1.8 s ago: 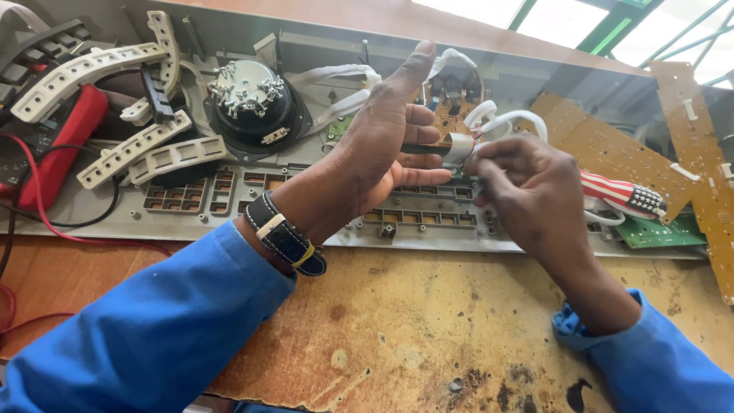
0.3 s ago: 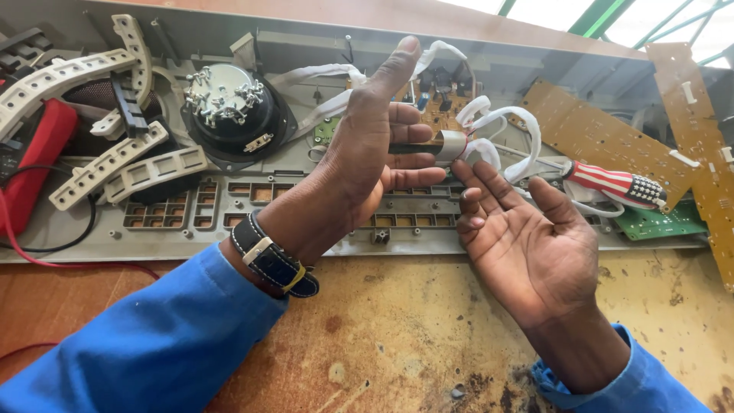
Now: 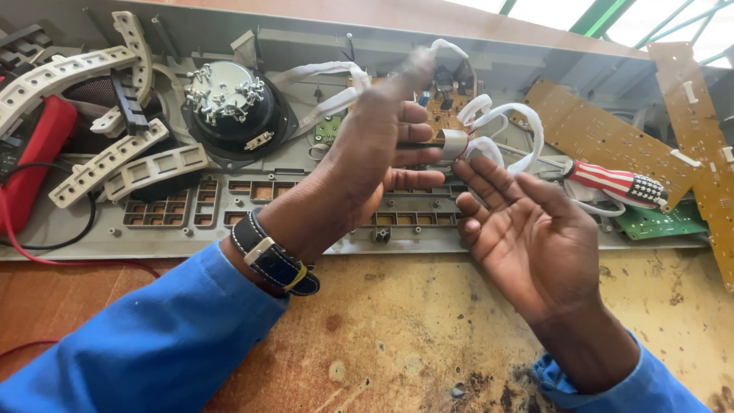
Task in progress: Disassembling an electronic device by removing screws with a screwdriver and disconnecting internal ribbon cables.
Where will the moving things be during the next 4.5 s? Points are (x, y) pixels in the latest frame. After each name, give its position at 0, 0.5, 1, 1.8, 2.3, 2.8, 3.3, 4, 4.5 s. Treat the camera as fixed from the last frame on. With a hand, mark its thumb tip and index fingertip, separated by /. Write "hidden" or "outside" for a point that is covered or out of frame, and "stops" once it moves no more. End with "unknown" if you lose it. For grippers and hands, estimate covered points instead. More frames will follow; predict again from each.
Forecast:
small brown circuit board with capacitors: (439, 109) (427, 102) (435, 97) (419, 105) (417, 102) (422, 100) (412, 100) (415, 99) (421, 94)
wide white wrapped ribbon cable: (524, 112) (524, 112) (524, 112) (555, 79) (546, 75) (533, 84) (544, 70) (535, 122) (535, 122)
short flat ribbon cable with red edge: (453, 143) (453, 140) (455, 139) (467, 108) (463, 108) (459, 109) (462, 111) (460, 115) (458, 117)
left hand: (422, 63)/(436, 109) (442, 154)/(447, 157) (450, 131)/(449, 145) (453, 142)/(459, 105) (450, 152)/(459, 108) (449, 153)/(456, 110) (449, 163)/(453, 116) (454, 160)/(451, 120) (452, 157)/(450, 126)
right hand: (522, 182)/(474, 155) (453, 160)/(458, 150) (475, 131)/(462, 147) (487, 151)/(497, 142) (491, 145)/(493, 140) (457, 154)/(470, 160) (507, 109)/(501, 142) outside/(706, 64) (595, 82)/(568, 93)

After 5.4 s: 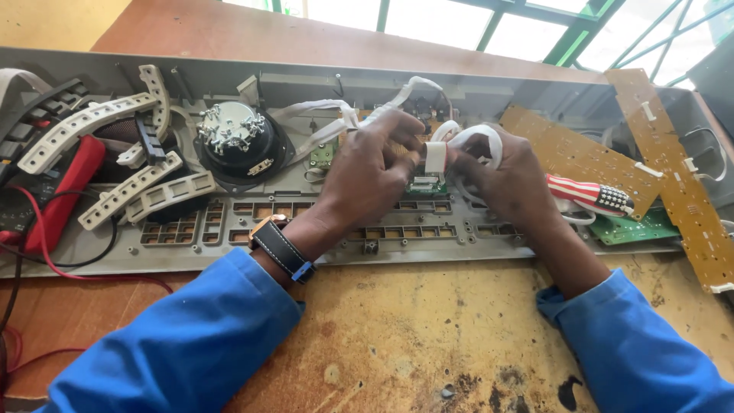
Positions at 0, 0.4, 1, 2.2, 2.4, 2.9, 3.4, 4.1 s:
small brown circuit board with capacitors: (415, 126) (418, 130) (396, 139) (396, 139) (396, 139) (396, 139) (403, 138) (397, 138)
wide white wrapped ribbon cable: (487, 133) (473, 145) (513, 121) (498, 181) (496, 183) (453, 122) (466, 134) (452, 146)
long thin white wrapped cable: (365, 119) (346, 108) (355, 96) (359, 112) (364, 114) (373, 88) (379, 103) (374, 108)
left hand: (410, 155)/(422, 127) (399, 139)/(409, 117) (343, 60)/(339, 51) (349, 102)/(350, 105) (339, 102)/(347, 119) (379, 69)/(330, 35) (389, 118)/(366, 69) (386, 123)/(369, 80)
right hand: (446, 153)/(456, 159) (450, 148)/(452, 149) (486, 153)/(485, 150) (516, 151)/(495, 152) (508, 150)/(490, 142) (458, 125)/(454, 117) (454, 160)/(455, 147) (446, 155)/(458, 148)

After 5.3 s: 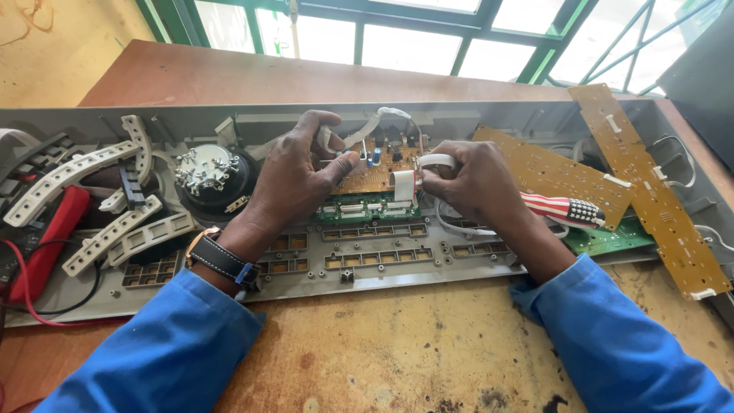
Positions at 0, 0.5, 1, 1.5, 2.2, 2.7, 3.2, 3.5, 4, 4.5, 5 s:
small brown circuit board with capacitors: (373, 165) (372, 165) (373, 166) (374, 166) (404, 163) (346, 159) (343, 159) (350, 153) (346, 157) stops
wide white wrapped ribbon cable: (438, 159) (437, 158) (438, 151) (437, 146) (457, 142) (460, 146) (466, 146) (468, 148) stops
left hand: (356, 157)/(340, 122) (357, 156)/(340, 123) (359, 158)/(340, 124) (355, 158)/(340, 123) (391, 141)/(384, 106) (438, 165)/(446, 140) (435, 164)/(450, 141) (437, 166)/(452, 143) (431, 169)/(446, 154) (424, 170)/(449, 140) (412, 172)/(427, 145)
right hand: (421, 177)/(421, 166) (419, 171)/(418, 160) (416, 167)/(416, 163) (416, 151)/(424, 172) (432, 155)/(436, 167) (437, 158)/(447, 170) (437, 158)/(445, 172) (432, 153)/(445, 171) (438, 156)/(466, 175) (441, 158)/(461, 176) (448, 161)/(456, 175)

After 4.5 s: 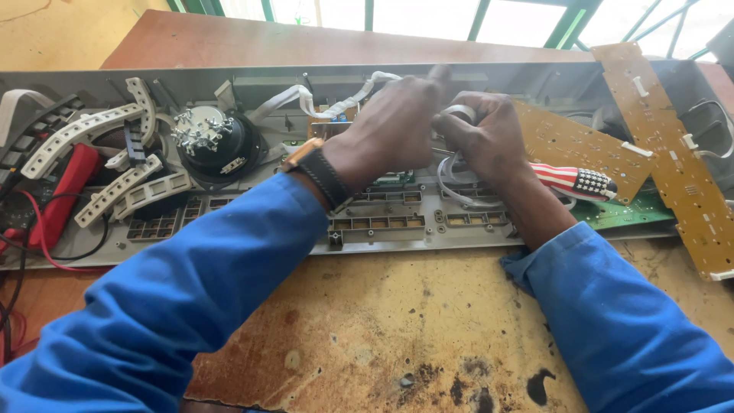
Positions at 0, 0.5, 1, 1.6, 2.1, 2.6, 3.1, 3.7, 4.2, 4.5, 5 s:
small brown circuit board with capacitors: (338, 124) (339, 124) (342, 124) (346, 126) (335, 128) (332, 125) (348, 113) (335, 120) (337, 117) (338, 114) (332, 121)
left hand: (418, 133)/(445, 101) (406, 136)/(422, 107) (420, 139)/(425, 108) (441, 137)/(428, 108) (435, 125)/(419, 104) (410, 125)/(413, 107) (419, 129)/(422, 113) (437, 140)/(442, 96) (442, 145)/(446, 97) (437, 143)/(445, 97) (429, 148)/(440, 93)
right hand: (435, 120)/(454, 138) (442, 123)/(450, 139) (444, 128)/(451, 139) (449, 130)/(444, 136) (442, 127)/(440, 134) (442, 118)/(448, 137) (445, 123)/(450, 138) (452, 121)/(458, 138) (448, 120)/(456, 140) (449, 119)/(454, 139) (444, 123)/(453, 138)

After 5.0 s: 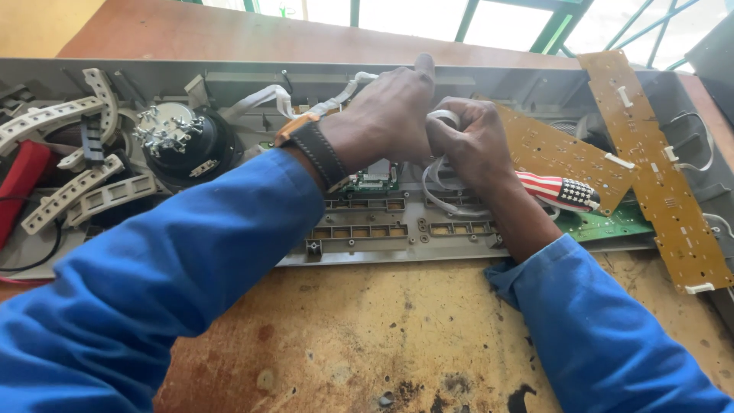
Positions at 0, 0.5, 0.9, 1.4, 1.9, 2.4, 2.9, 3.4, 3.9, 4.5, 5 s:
small brown circuit board with capacitors: (313, 123) (305, 130) (305, 127) (306, 125) (304, 129) (305, 126) (308, 125) (324, 143) (330, 145) (330, 146) (343, 143)
wide white wrapped ribbon cable: (444, 116) (438, 123) (442, 118) (445, 119) (416, 131) (414, 137) (419, 127) (415, 130) (412, 126) (421, 121) (445, 105)
left hand: (414, 154)/(426, 97) (387, 126)/(402, 86) (385, 123)/(402, 92) (383, 123)/(402, 90) (377, 123)/(397, 81) (372, 119)/(393, 74) (368, 113)/(385, 61) (364, 110)/(378, 60) (365, 113)/(378, 60) (370, 110)/(375, 59) (376, 108)/(374, 54)
right hand: (430, 129)/(439, 145) (407, 129)/(422, 147) (408, 127)/(427, 150) (411, 131)/(407, 136) (394, 140)/(415, 140) (401, 150)/(376, 97) (404, 143)/(397, 121) (395, 147)/(387, 108) (380, 153)/(375, 112) (399, 147)/(386, 123) (427, 90)/(431, 129)

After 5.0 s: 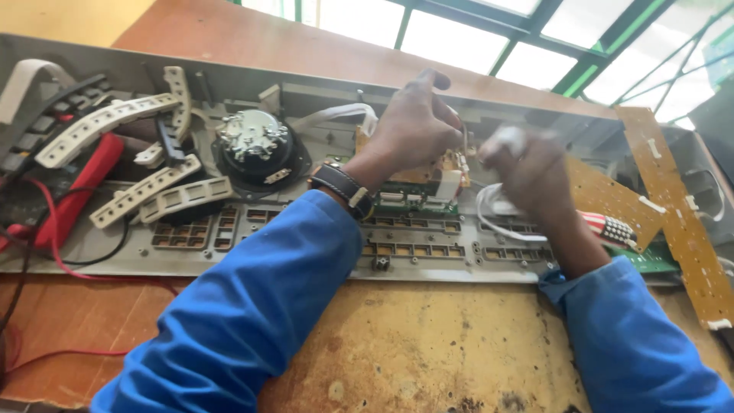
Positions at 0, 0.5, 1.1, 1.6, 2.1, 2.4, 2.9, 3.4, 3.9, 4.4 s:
small brown circuit board with capacitors: (413, 166) (499, 163) (489, 158) (564, 143) (488, 155) (482, 138) stops
wide white wrapped ribbon cable: (505, 140) (478, 152) (472, 160) (482, 164) (498, 186) (489, 154) (483, 193) (484, 180) stops
long thin white wrapped cable: (369, 124) (362, 123) (344, 108) (366, 134) (334, 161) (328, 131) (330, 140) (366, 145) (411, 140) (409, 90)
left hand: (454, 139)/(452, 88) (454, 128)/(457, 82) (418, 119)/(425, 122) (478, 110)/(483, 120) (461, 125)/(469, 126) (441, 104)/(451, 103) (442, 110)/(447, 111) (495, 133)/(515, 136) (495, 149)/(510, 145) (394, 65)/(422, 61)
right hand: (500, 127)/(496, 162) (504, 137)/(534, 106) (463, 149)/(465, 136) (486, 177)/(484, 159) (487, 183)/(474, 178) (486, 158)/(470, 148) (461, 125)/(456, 126) (477, 181)/(484, 181) (483, 174)/(496, 182) (479, 166)/(471, 183)

